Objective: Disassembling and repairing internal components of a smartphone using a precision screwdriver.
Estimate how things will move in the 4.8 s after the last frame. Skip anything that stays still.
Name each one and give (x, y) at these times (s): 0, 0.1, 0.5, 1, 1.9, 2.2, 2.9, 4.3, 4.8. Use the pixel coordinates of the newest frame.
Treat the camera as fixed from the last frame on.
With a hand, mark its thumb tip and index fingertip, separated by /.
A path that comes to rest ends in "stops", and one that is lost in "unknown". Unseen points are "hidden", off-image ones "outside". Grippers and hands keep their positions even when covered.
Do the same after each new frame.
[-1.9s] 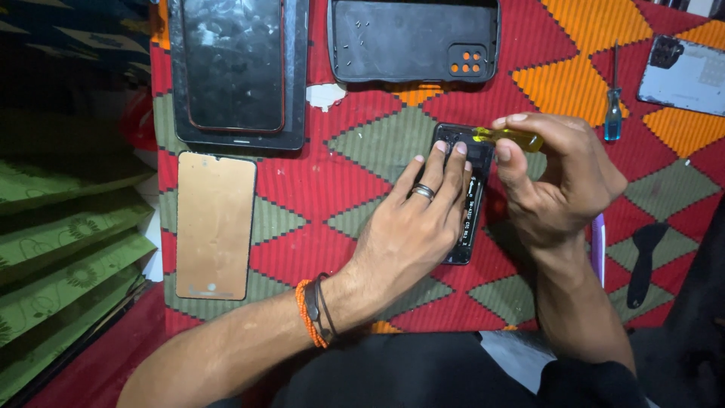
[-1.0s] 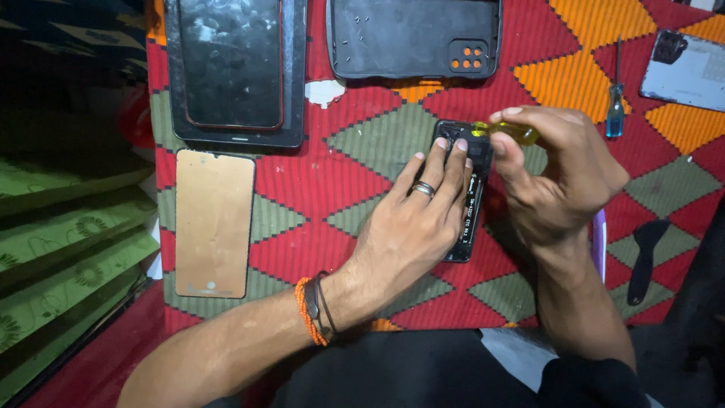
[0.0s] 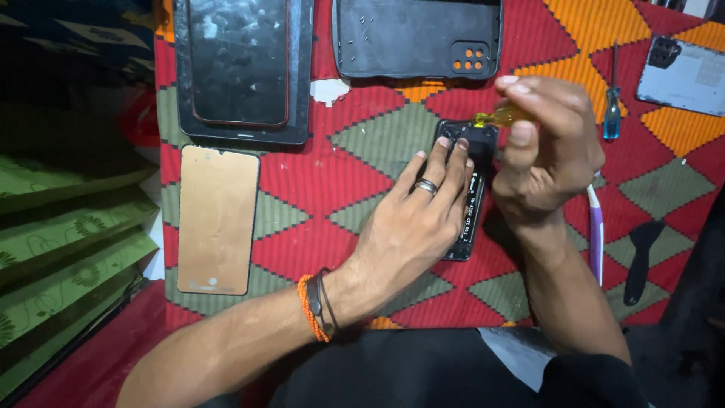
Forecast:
yellow-handled precision screwdriver: (498, 117) (499, 115) (498, 110) (474, 115) (485, 117) (484, 120) (485, 122) (482, 114) (481, 112)
left hand: (449, 202)/(464, 157) (450, 202)/(464, 156) (453, 203)/(465, 158) (446, 197)/(456, 157) (445, 201)/(457, 159) (446, 202)/(457, 160) (446, 202)/(458, 162) (445, 199)/(456, 154) (437, 186)/(450, 141)
right hand: (519, 118)/(520, 93) (512, 119)/(527, 95) (504, 111)/(516, 93) (486, 108)/(503, 95) (505, 126)/(506, 96) (483, 120)/(505, 111) (496, 127)/(527, 108) (506, 125)/(511, 105) (512, 137)/(523, 108)

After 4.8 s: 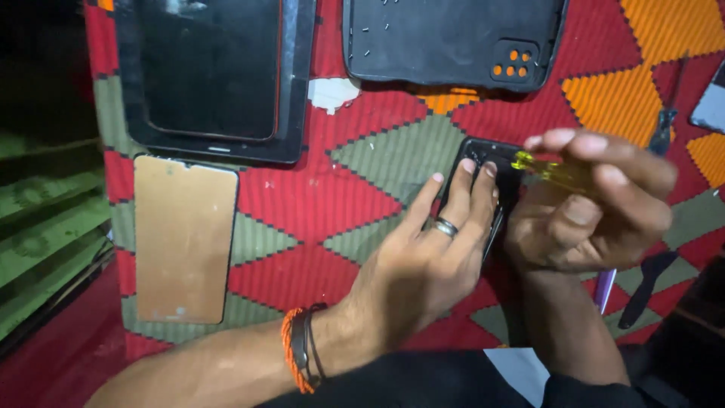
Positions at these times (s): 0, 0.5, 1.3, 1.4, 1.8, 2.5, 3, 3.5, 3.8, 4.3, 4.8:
yellow-handled precision screwdriver: (546, 169) (550, 186) (541, 173) (550, 171) (547, 168) (538, 179) (551, 175) (556, 170) (564, 176) (565, 164) (570, 167)
right hand: (584, 211)/(611, 182) (587, 187)/(595, 174) (573, 203)/(624, 184) (573, 192)/(630, 178) (568, 185)/(608, 154) (552, 187)/(632, 175) (570, 207)/(596, 172) (593, 210)/(604, 178) (603, 223)/(598, 181) (597, 207)/(599, 162) (577, 162)/(596, 152)

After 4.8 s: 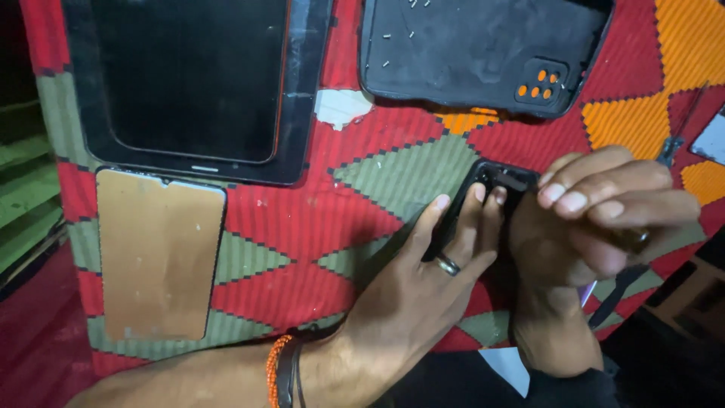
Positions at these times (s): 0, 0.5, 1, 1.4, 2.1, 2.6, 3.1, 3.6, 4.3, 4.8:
yellow-handled precision screwdriver: (583, 218) (647, 218) (596, 109) (549, 8) (550, 15) (516, 38) (527, 40) (720, 284) (667, 295) (659, 299)
tiny silver screw: (386, 36) (386, 36) (386, 36) (386, 36) (386, 36) (386, 36) (403, 52) (559, 250) (526, 261) (527, 270)
left hand: (459, 259)/(488, 207) (452, 274)/(495, 221) (452, 305)/(488, 226) (452, 304)/(494, 226) (453, 306)/(494, 227) (455, 307)/(492, 228) (454, 293)/(496, 229) (531, 288)/(528, 293) (552, 305)/(566, 303) (550, 304)/(552, 301)
right hand: (591, 214)/(612, 206) (719, 261)/(713, 197) outside (619, 6)/outside (616, 17)/outside (559, 26)/outside (603, 33)/outside outside (720, 325)/(724, 283) (711, 333)/(715, 286)

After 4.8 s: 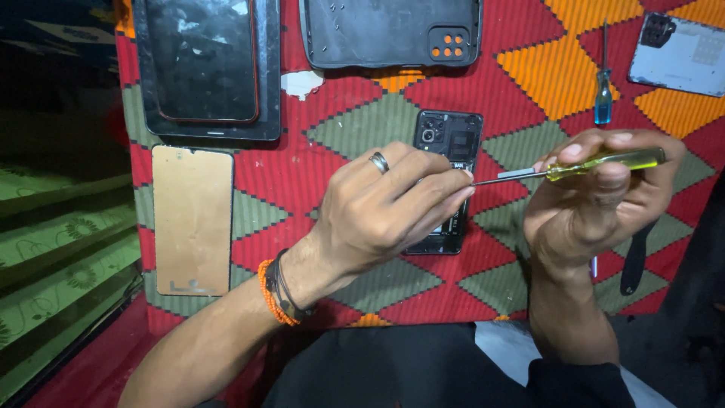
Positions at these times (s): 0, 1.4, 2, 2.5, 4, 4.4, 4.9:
yellow-handled precision screwdriver: (572, 169) (578, 169) (500, 158) (485, 159) (444, 168) (444, 166) (454, 162)
left hand: (462, 179)/(460, 173) (428, 159)/(441, 131) (454, 240)/(458, 235) (456, 240)/(451, 242) (454, 251)/(457, 249) (456, 250)/(453, 250) (459, 254)/(457, 251)
right hand: (614, 179)/(616, 145) (617, 173)/(633, 144) (493, 162)/(528, 143) (476, 162)/(513, 144) (435, 184)/(451, 170) (460, 179)/(460, 156) (468, 169)/(472, 161)

